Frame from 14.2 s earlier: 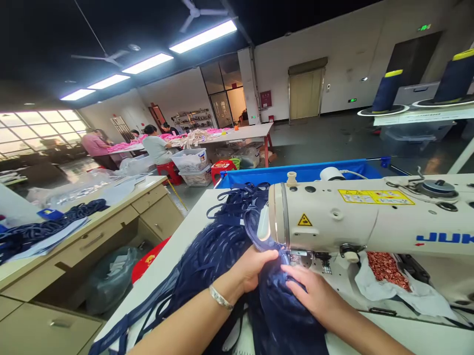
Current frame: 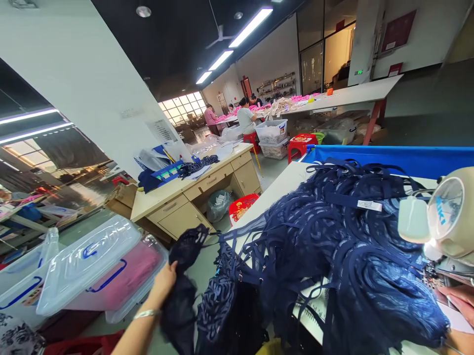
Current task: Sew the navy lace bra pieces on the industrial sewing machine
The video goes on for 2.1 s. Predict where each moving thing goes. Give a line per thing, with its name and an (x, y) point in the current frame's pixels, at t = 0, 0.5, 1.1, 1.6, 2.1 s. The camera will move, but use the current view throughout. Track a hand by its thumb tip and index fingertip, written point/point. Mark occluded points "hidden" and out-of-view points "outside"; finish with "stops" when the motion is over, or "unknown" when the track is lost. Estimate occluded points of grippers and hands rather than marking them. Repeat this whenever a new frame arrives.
navy lace bra piece: (181, 286) (209, 218) (409, 308) (389, 295) (394, 297)
left hand: (178, 263)/(180, 267) (225, 203)/(225, 200) (412, 252)/(410, 242) (390, 230)/(397, 235) unknown

